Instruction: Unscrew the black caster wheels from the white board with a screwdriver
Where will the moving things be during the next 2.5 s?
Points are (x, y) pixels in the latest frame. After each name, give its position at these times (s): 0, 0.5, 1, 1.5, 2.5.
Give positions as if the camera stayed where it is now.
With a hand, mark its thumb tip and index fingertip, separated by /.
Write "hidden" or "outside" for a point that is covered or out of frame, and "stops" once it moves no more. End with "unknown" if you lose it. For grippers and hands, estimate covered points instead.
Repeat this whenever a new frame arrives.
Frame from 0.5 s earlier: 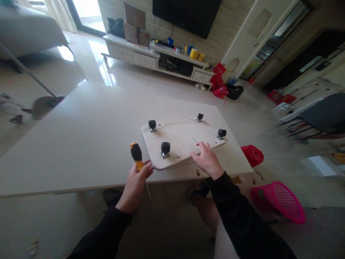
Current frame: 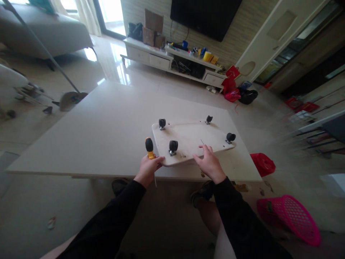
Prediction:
yellow and black screwdriver: (151, 155) (157, 170) (142, 170) (135, 168) (137, 170)
white board with black casters: (193, 139) (181, 138) (170, 131) (179, 130) (188, 126)
left hand: (164, 157)/(157, 157) (170, 168)/(163, 168) (153, 162)/(150, 166) (144, 160)/(141, 164) (146, 160)/(143, 166)
right hand: (195, 154)/(198, 148) (191, 141)/(196, 134) (179, 161)/(185, 156) (202, 155)/(207, 150) (202, 146)/(201, 147)

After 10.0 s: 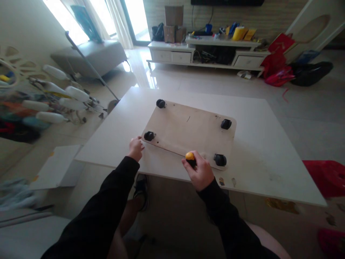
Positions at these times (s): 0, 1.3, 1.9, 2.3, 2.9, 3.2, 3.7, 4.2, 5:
yellow and black screwdriver: (190, 159) (194, 153) (188, 143) (182, 146) (178, 146) (177, 146) (177, 147) (173, 150) (171, 145)
right hand: (183, 158)/(187, 160) (188, 146)/(192, 148) (186, 142)/(190, 135) (178, 147)/(184, 138) (173, 149)/(181, 139) (172, 149)/(180, 139) (171, 150)/(179, 140) (167, 155)/(172, 143) (172, 151)/(176, 135)

